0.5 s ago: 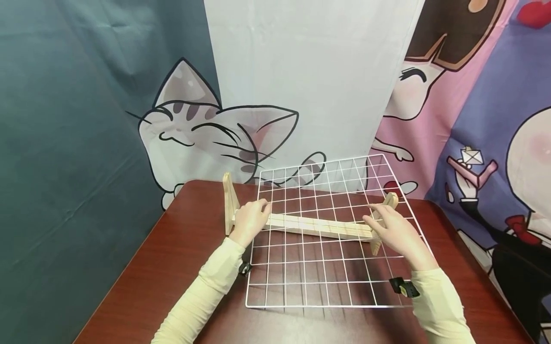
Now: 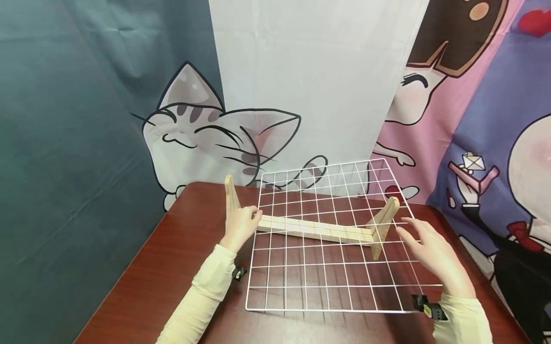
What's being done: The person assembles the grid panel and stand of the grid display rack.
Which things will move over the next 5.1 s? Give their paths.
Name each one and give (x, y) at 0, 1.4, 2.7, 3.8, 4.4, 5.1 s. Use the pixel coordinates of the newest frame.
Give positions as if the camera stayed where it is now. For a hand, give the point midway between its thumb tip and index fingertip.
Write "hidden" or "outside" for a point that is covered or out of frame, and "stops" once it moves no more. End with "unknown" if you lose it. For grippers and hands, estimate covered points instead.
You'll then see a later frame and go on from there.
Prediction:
white wire grid panel: (332, 225) (333, 225) (334, 222) (334, 213) (333, 204) (334, 202)
left hand: (260, 213) (258, 256) (257, 252) (252, 236) (252, 226) (250, 229)
right hand: (401, 225) (429, 258) (434, 262) (436, 259) stops

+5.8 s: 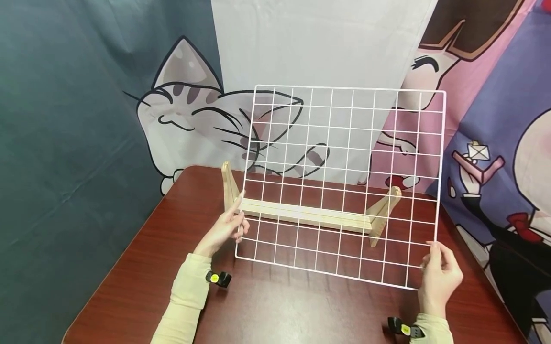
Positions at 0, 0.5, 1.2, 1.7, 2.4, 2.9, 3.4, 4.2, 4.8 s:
white wire grid panel: (336, 183) (339, 172) (334, 174) (336, 174) (337, 171) (337, 162) (339, 159) (336, 145) (340, 150)
left hand: (244, 202) (244, 205) (242, 213) (240, 216) (232, 211) (229, 208) (229, 206) (225, 196) (224, 199)
right hand: (434, 244) (435, 241) (436, 240) (433, 240) (424, 238) (423, 239) (422, 242) (419, 235) (418, 234)

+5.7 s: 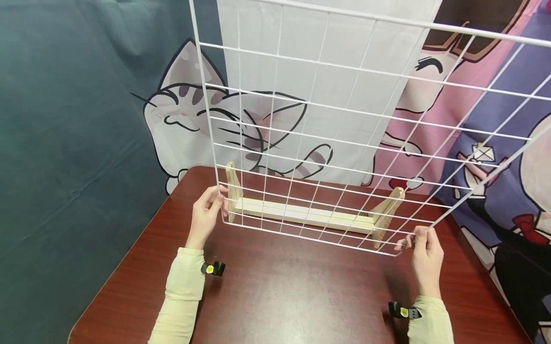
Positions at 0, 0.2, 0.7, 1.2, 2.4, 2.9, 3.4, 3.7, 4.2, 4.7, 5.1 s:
white wire grid panel: (339, 141) (339, 135) (338, 125) (337, 113) (341, 100) (339, 93) (334, 88) (331, 87) (324, 88) (326, 90) (328, 91)
left hand: (224, 194) (223, 189) (224, 180) (223, 172) (224, 147) (226, 141) (224, 132) (223, 131) (220, 135) (223, 136) (225, 135)
right hand: (418, 233) (419, 228) (423, 217) (424, 207) (422, 188) (425, 179) (426, 167) (425, 163) (420, 161) stops

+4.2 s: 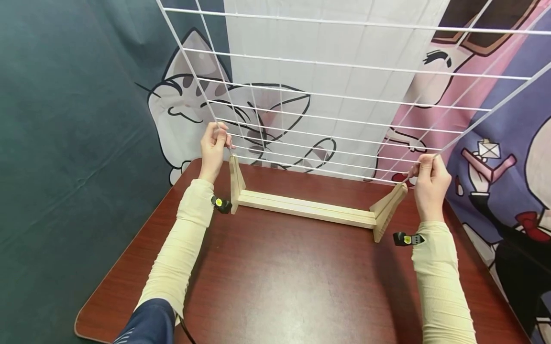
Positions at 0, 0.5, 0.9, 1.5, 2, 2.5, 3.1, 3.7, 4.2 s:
white wire grid panel: (329, 82) (331, 84) (333, 85) (337, 88) (339, 92) (339, 95) (335, 96) (334, 100) (335, 102)
left hand: (224, 128) (227, 129) (229, 128) (230, 129) (235, 131) (237, 138) (235, 143) (235, 147) (234, 149)
right hand: (424, 157) (425, 156) (423, 156) (419, 162) (413, 167) (410, 170) (408, 170) (408, 172) (411, 174)

